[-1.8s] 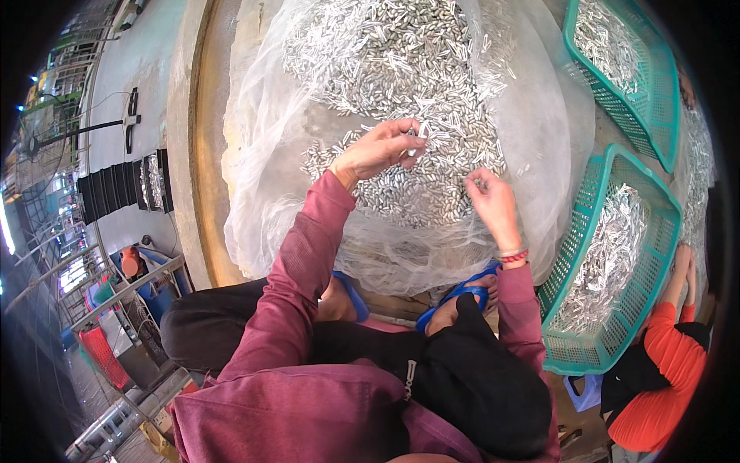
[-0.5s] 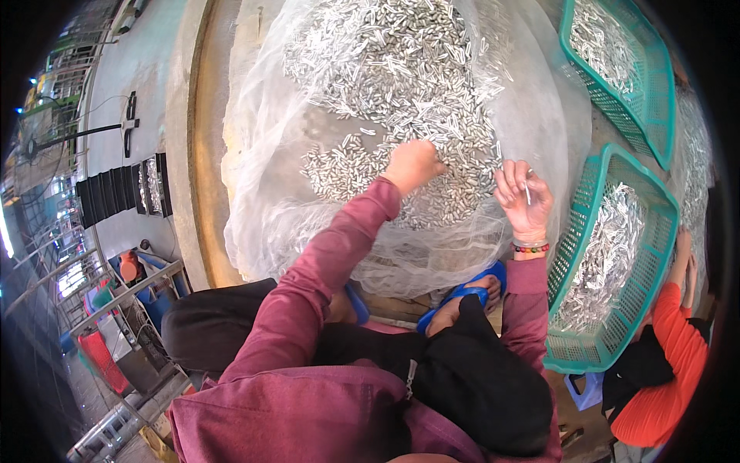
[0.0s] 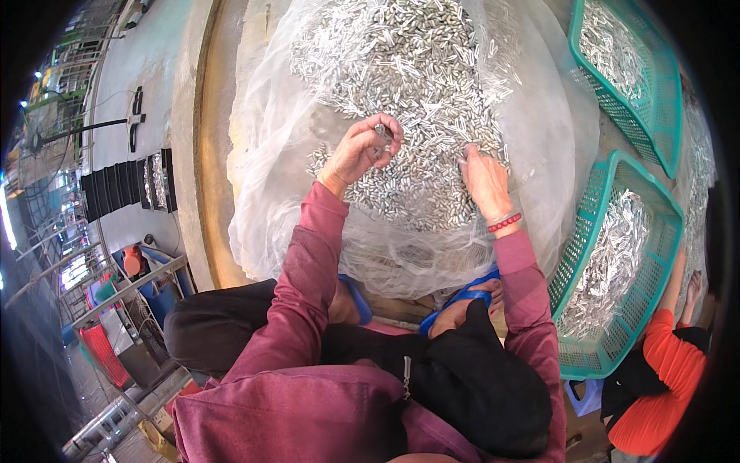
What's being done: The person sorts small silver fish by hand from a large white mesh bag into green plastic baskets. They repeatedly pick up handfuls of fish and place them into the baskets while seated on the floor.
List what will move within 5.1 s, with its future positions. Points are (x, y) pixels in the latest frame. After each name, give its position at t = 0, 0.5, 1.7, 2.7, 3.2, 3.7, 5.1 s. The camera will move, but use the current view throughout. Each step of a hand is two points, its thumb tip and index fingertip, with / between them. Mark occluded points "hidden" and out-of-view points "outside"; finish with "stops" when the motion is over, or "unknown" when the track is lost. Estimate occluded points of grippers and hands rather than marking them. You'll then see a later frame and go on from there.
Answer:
handful of small silver fish: (523, 190) (513, 184) (449, 173) (477, 165) (493, 161) (476, 164) (508, 170)
left hand: (388, 136)/(394, 133) (397, 152)/(392, 149) (384, 175)/(371, 167) (431, 157)/(424, 152) (411, 130)/(411, 132) (435, 134)/(429, 132) (381, 126)/(385, 150)
right hand: (461, 159)/(473, 160) (507, 166)/(506, 179) (436, 173)/(442, 179) (466, 136)/(468, 135) (492, 157)/(489, 154) (460, 160)/(466, 160) (499, 162)/(488, 157)

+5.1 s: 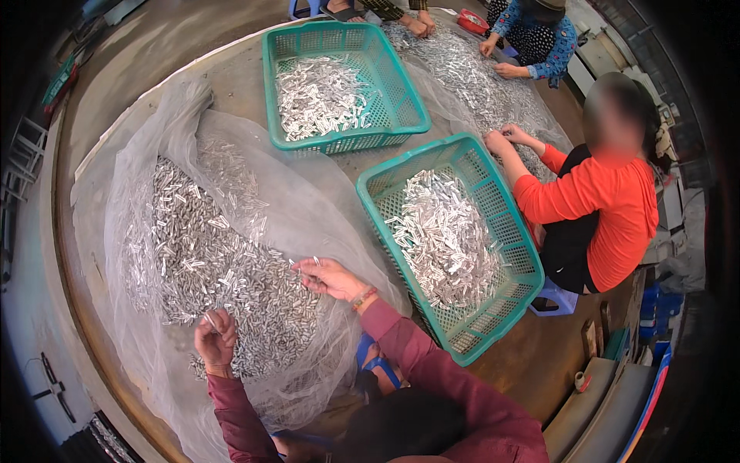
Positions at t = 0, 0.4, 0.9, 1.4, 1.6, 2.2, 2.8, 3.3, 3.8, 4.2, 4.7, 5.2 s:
handful of small silver fish: (314, 266) (315, 270) (315, 276) (310, 278) (308, 279) (302, 283) (299, 286) (296, 289) (278, 292) (267, 295) (285, 288) hidden
left hand: (205, 317)/(220, 330) (196, 300)/(205, 307) (234, 279)/(235, 278) (252, 288)/(250, 289) (230, 296)/(228, 293) (210, 308)/(220, 312) (247, 291)/(246, 294) (206, 299)/(215, 295) (247, 292)/(239, 294) (206, 314)/(215, 317) (257, 321)/(251, 316) (209, 307)/(214, 316)
right hand: (303, 268)/(296, 271) (284, 275)/(285, 271) (300, 268)/(299, 271) (250, 243)/(253, 240) (254, 266)/(255, 260) (288, 269)/(296, 279) (278, 297)/(277, 290) (286, 270)/(289, 278) (265, 300)/(272, 300) (262, 305)/(263, 301) (271, 285)/(271, 284) (274, 313)/(273, 308)

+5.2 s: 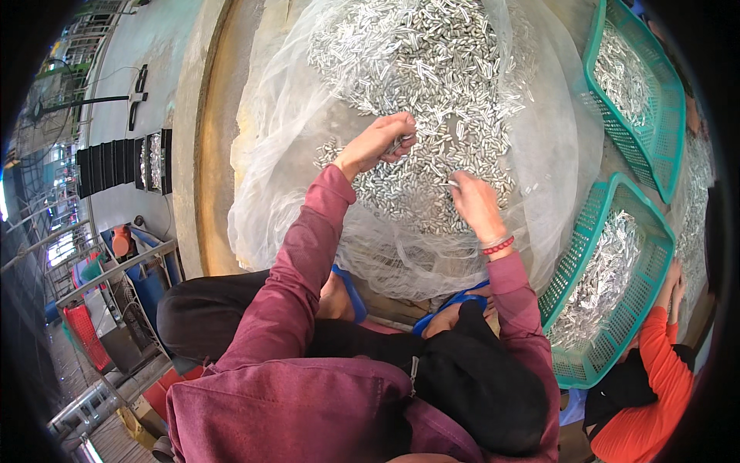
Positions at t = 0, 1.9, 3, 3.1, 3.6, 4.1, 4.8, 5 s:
handful of small silver fish: (399, 142) (468, 155) hidden hidden hidden hidden hidden hidden
left hand: (413, 126)/(410, 137) (475, 156)/(484, 145) (524, 87)/(545, 73) (525, 82)/(543, 69) (500, 90)/(503, 67) (455, 158)/(452, 136) (431, 142)/(433, 138) (426, 147)/(425, 140)
right hand: (452, 185)/(455, 180) (490, 163)/(469, 148) (507, 114)/(508, 107) (520, 95)/(521, 91) (512, 76)/(517, 61) (468, 151)/(475, 135) (470, 167)/(469, 163) (479, 166)/(478, 159)

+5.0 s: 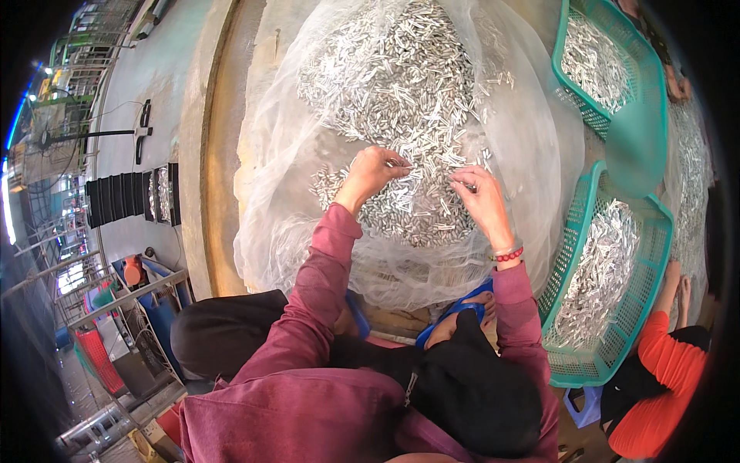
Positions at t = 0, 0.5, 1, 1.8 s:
left hand: (405, 172)/(404, 165) (385, 152)/(384, 161) (407, 184)/(396, 179) (398, 162)/(391, 165)
right hand: (455, 183)/(454, 176) (443, 191)/(445, 189) (435, 200)/(434, 199) (452, 192)/(451, 186)

